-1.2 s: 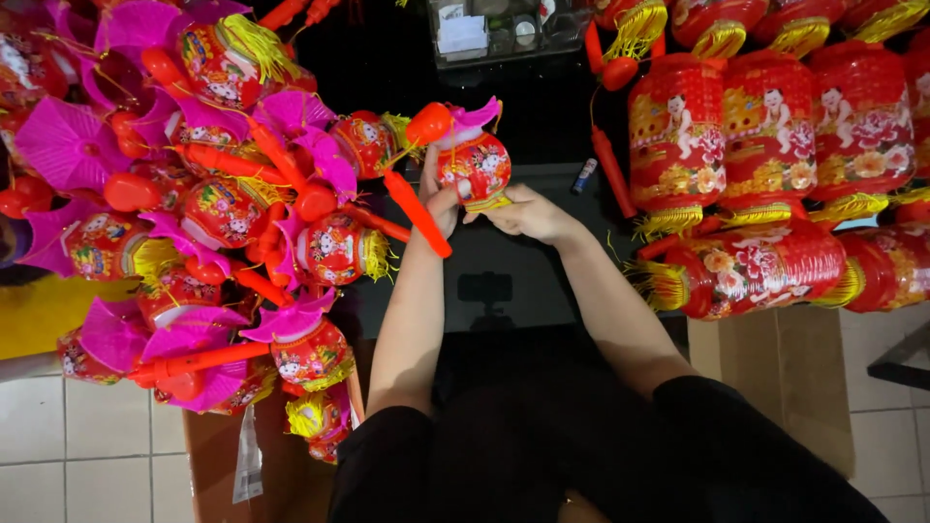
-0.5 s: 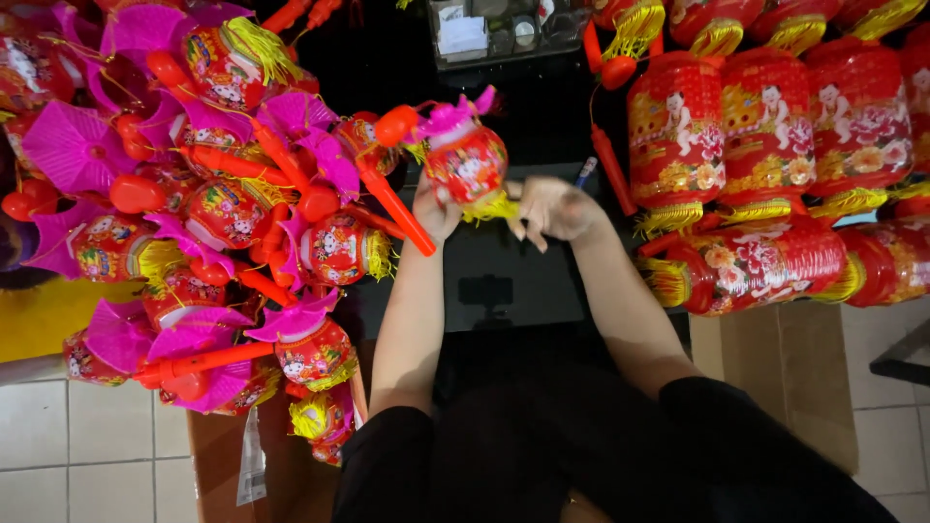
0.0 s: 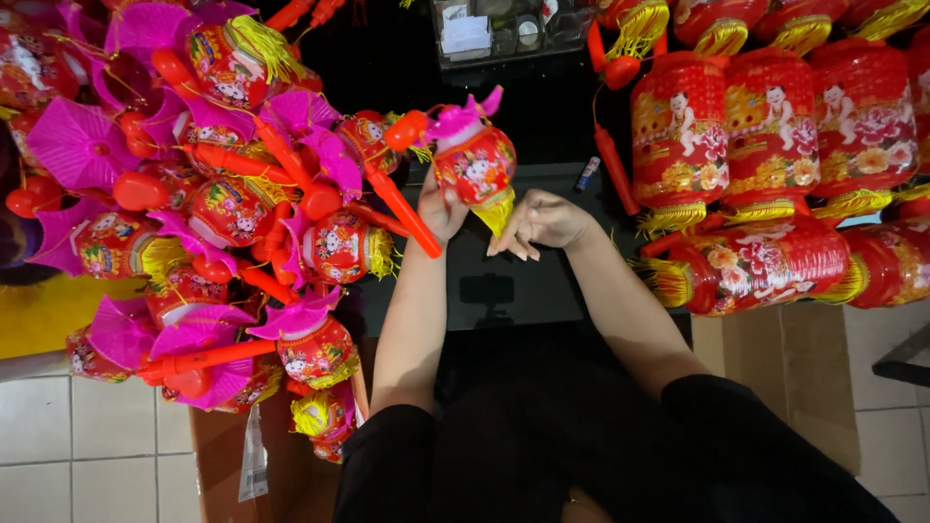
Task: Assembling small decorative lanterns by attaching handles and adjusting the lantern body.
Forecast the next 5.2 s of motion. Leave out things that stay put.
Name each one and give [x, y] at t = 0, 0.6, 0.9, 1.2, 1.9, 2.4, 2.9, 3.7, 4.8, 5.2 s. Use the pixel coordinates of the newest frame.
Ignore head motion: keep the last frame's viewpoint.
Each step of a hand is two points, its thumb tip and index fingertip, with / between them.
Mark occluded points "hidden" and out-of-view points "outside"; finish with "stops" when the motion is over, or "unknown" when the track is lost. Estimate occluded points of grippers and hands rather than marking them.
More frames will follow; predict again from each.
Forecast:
small red lantern with pink canopy, yellow tassel and red handle: [474, 163] [499, 157] [499, 159] [495, 169] [512, 160] [504, 161] [512, 165] [492, 175] [483, 158] [490, 146]
left hand: [459, 192]/[460, 139] [510, 206]/[502, 169] [509, 213]/[501, 167] [512, 216]/[500, 170] [533, 209]/[481, 133] [513, 213]/[500, 161] [524, 208]/[497, 146] [494, 196]/[492, 150] [443, 141]/[488, 140] [444, 134]/[511, 141]
right hand: [529, 208]/[499, 245] [495, 216]/[496, 186] [503, 210]/[500, 188] [508, 221]/[498, 200] [528, 164]/[531, 152] [528, 171]/[534, 128] [498, 205]/[525, 147] [521, 190]/[522, 140] [548, 145]/[521, 159] [560, 145]/[529, 163]

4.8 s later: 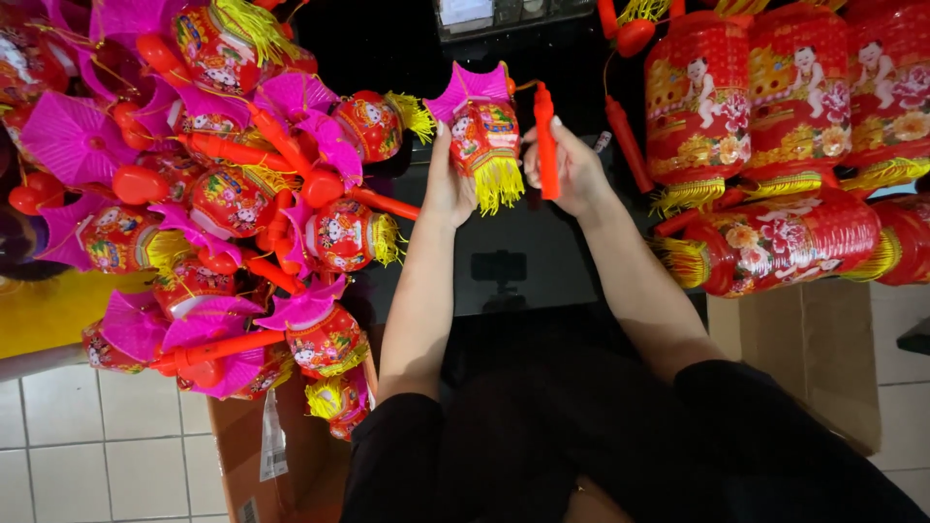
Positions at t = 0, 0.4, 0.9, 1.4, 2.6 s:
small red lantern with pink canopy, yellow tassel and red handle: [484, 135] [490, 122] [494, 137] [491, 136] [536, 218]
left hand: [440, 119]/[488, 115] [441, 112]/[513, 116] [434, 130]/[514, 133] [454, 143]/[491, 143] [527, 260]/[498, 188]
right hand: [552, 119]/[524, 134] [565, 119]/[532, 139] [562, 127]/[526, 148] [560, 119]/[535, 146] [573, 222]/[565, 182]

